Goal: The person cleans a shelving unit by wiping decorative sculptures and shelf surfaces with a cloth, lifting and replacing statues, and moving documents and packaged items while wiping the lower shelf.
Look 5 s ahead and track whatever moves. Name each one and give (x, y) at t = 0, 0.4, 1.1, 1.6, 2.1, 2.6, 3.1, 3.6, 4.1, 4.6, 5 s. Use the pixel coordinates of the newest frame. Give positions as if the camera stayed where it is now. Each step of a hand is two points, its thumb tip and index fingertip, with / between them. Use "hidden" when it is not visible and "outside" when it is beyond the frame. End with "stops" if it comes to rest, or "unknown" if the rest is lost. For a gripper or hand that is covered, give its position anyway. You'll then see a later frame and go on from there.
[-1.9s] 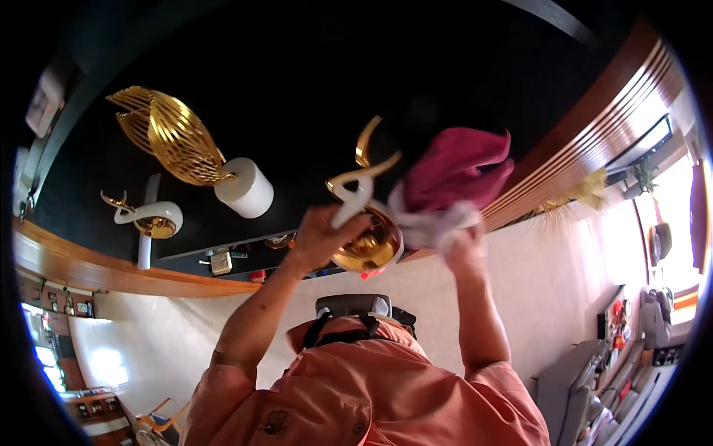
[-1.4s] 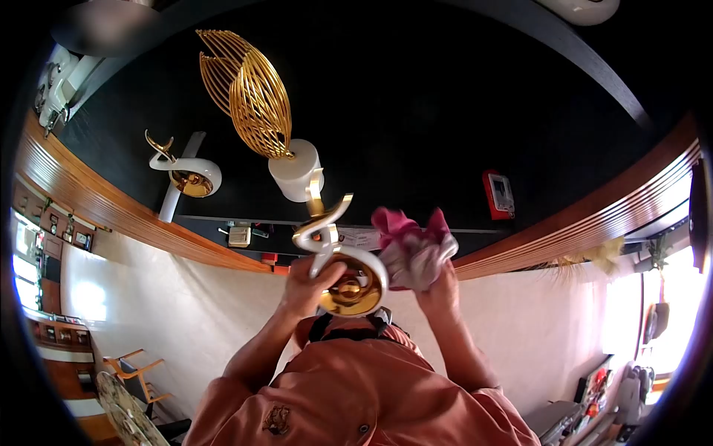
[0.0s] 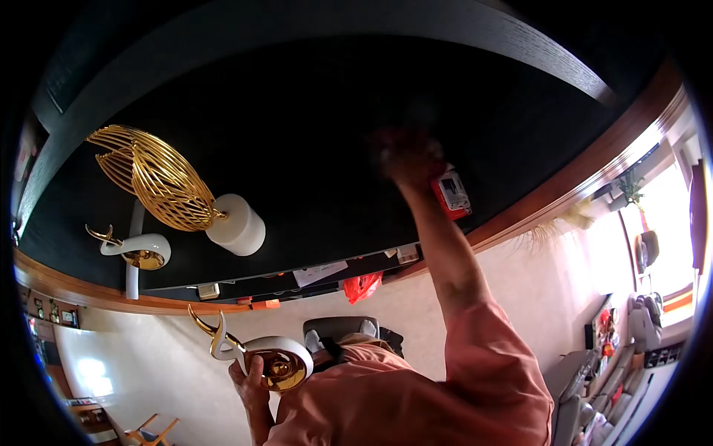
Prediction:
pink and white cleaning cloth: (399, 147) (419, 136) (409, 122) (291, 155) (354, 208) (423, 227) (337, 243) (432, 245) (449, 299) (392, 272) (383, 276)
white and gold antlered statue: (267, 359) (264, 375) (271, 362) (271, 362) (280, 345) (282, 344) (275, 355) (304, 338) (374, 276) (338, 272) (334, 266)
left hand: (256, 357)/(262, 353) (251, 372)/(259, 369) (261, 359)/(259, 358) (260, 359)/(267, 363) (267, 339)/(275, 338) (269, 339)/(274, 337) (260, 350)/(267, 348) (296, 336)/(296, 328) (374, 267)/(377, 265) (329, 270)/(333, 257) (315, 264)/(329, 252)
right hand: (390, 152)/(400, 142) (399, 135)/(414, 123) (400, 128)/(414, 118) (268, 172)/(269, 155) (339, 231)/(343, 219) (420, 246)/(423, 235) (314, 267)/(311, 257) (434, 261)/(435, 252) (474, 295)/(463, 281) (397, 285)/(387, 278) (386, 275)/(380, 266)

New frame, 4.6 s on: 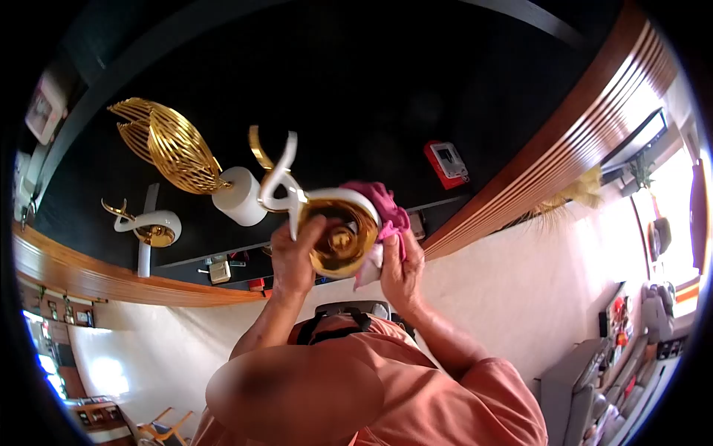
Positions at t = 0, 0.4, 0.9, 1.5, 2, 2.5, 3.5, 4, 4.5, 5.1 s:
pink and white cleaning cloth: (381, 221) (375, 231) (313, 190) (285, 243) (359, 262) (374, 293) (381, 306) (397, 319) (392, 319) (393, 310)
white and gold antlered statue: (330, 223) (322, 211) (343, 279) (273, 247) (306, 264) (315, 245) (320, 172) (371, 154) (379, 157) (383, 158)
left hand: (320, 220)/(325, 210) (304, 208)/(319, 200) (340, 265)/(338, 255) (254, 242)/(299, 234) (278, 237)/(309, 243) (316, 255)/(326, 247) (314, 168)/(317, 169) (365, 151)/(360, 150) (372, 159)/(368, 151) (376, 170)/(370, 151)
right hand: (386, 233)/(377, 229) (378, 229)/(372, 221) (299, 236)/(297, 206) (284, 282)/(274, 266) (360, 290)/(368, 263) (387, 250)/(369, 236) (401, 278)/(388, 288) (416, 296)/(399, 305) (408, 298)/(393, 310) (412, 287)/(397, 298)

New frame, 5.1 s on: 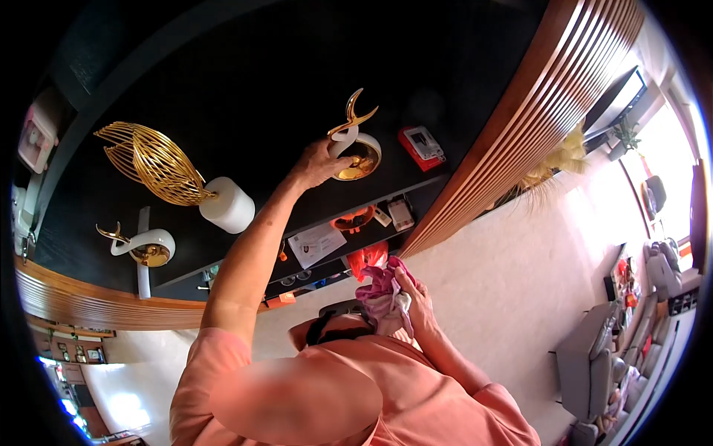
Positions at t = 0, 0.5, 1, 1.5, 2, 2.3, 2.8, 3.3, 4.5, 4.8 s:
pink and white cleaning cloth: (385, 293) (381, 291) (313, 211) (275, 191) (243, 194) (244, 203) (221, 232) (179, 288) (219, 243) (240, 270)
left hand: (350, 160)/(343, 144) (338, 167)/(334, 145) (272, 219)/(262, 197) (233, 218)/(193, 212) (229, 210)/(198, 195) (228, 208)/(198, 192) (225, 232)/(190, 213) (163, 293)/(163, 267) (222, 248)/(213, 241) (249, 282)/(233, 264)
right hand: (400, 268)/(388, 281) (394, 264)/(383, 274) (297, 227)/(299, 209) (266, 170)/(266, 165) (210, 186)/(208, 187) (210, 181)/(214, 175) (232, 249)/(234, 243) (221, 279)/(204, 238) (221, 230)/(204, 187) (254, 244)/(253, 237)

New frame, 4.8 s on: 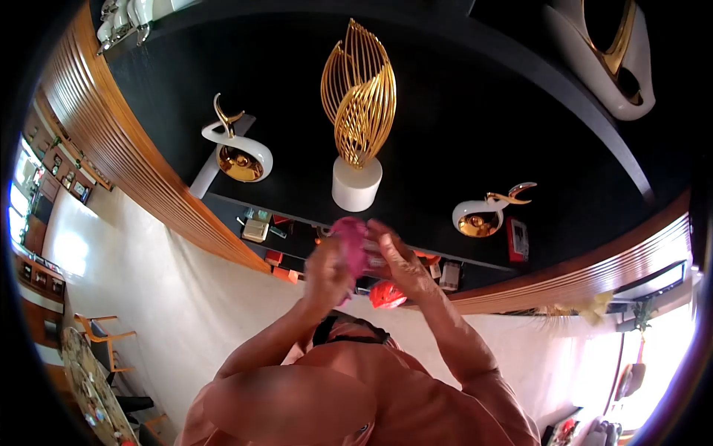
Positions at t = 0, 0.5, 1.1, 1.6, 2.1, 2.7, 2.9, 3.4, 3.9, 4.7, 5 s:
pink and white cleaning cloth: (350, 250) (407, 201) (439, 157) (407, 224) (388, 231) (301, 207) (296, 188) (295, 177) (255, 160) (322, 136) (313, 127)
white and gold antlered statue: (239, 154) (239, 154) (239, 154) (239, 154) (239, 154) (239, 154) (242, 153) (242, 153) (216, 248) (215, 285) (213, 295)
left hand: (349, 264)/(349, 241) (318, 198)/(316, 185) (306, 180)/(307, 171) (324, 184)/(309, 164) (314, 196)/(299, 180) (222, 158)/(205, 143) (228, 151)/(218, 138) (226, 151)/(220, 142) (207, 242)/(188, 225) (203, 273)/(195, 263) (199, 284)/(191, 276)
right hand: (382, 237)/(372, 227) (400, 207)/(414, 188) (414, 147)/(425, 139) (398, 240)/(399, 221) (375, 236)/(380, 225) (301, 214)/(305, 205) (288, 193)/(295, 171) (285, 181)/(295, 158) (230, 166)/(249, 143) (318, 128)/(348, 120) (289, 125)/(320, 113)

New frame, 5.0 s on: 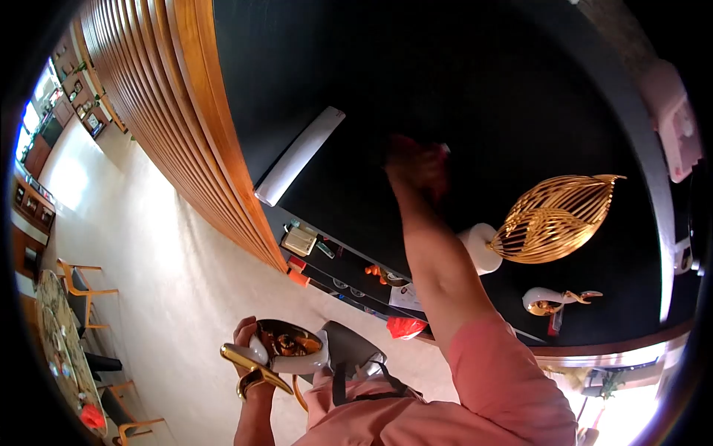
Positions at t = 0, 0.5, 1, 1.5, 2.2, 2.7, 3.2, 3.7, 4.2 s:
pink and white cleaning cloth: (421, 163) (428, 168) (372, 186) (405, 270) (505, 291) (488, 300) (468, 309) (415, 225) (342, 244)
white and gold antlered statue: (281, 350) (276, 361) (269, 375) (284, 373) (314, 382) (314, 386) (312, 372) (297, 366) (274, 359)
left hand: (263, 335)/(254, 326) (263, 345)/(252, 338) (251, 364)/(241, 355) (273, 363)/(262, 351) (305, 371)/(295, 360) (307, 377)/(297, 369) (299, 361)/(293, 354) (284, 354)/(277, 345) (261, 353)/(251, 341)
right hand: (394, 150)/(432, 149) (414, 157)/(439, 157) (349, 188)/(367, 169) (394, 297)/(387, 272) (500, 288)/(515, 275) (489, 211)/(493, 198) (458, 320)/(472, 304) (409, 224)/(436, 204) (340, 266)/(326, 242)

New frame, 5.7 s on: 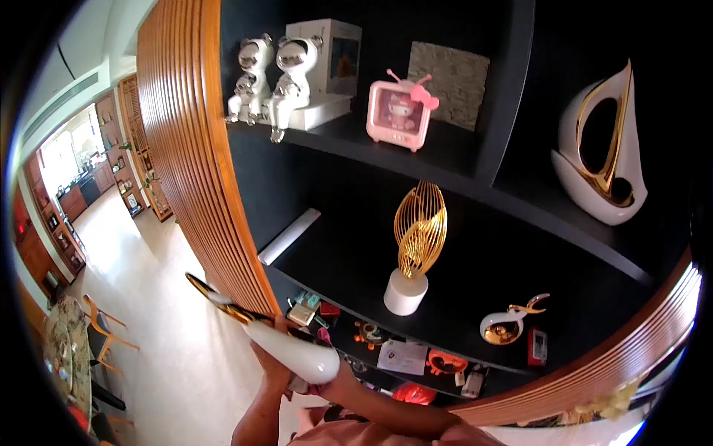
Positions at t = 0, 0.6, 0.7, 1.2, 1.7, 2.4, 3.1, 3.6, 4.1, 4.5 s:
pink and white cleaning cloth: (305, 385) (331, 377) (353, 371) (394, 393) (399, 391) (394, 390) (394, 392) (391, 390) (385, 389) (383, 389)
white and gold antlered statue: (281, 343) (289, 340) (276, 322) (304, 246) (326, 241) (325, 248) stops
left hand: (279, 316)/(283, 324) (274, 326)/(268, 318) (260, 312)/(256, 306) (293, 240)/(287, 232) (316, 235)/(312, 225) (316, 240)/(308, 233) (313, 250)/(305, 237) stops
right hand: (316, 347)/(297, 346) (339, 349)/(315, 357) (360, 347)/(327, 357) (413, 373)/(395, 365) (426, 368)/(392, 367) (418, 371)/(399, 362) (417, 374)/(385, 372) (411, 373)/(379, 373) (400, 368)/(377, 368) (396, 370)/(373, 369)

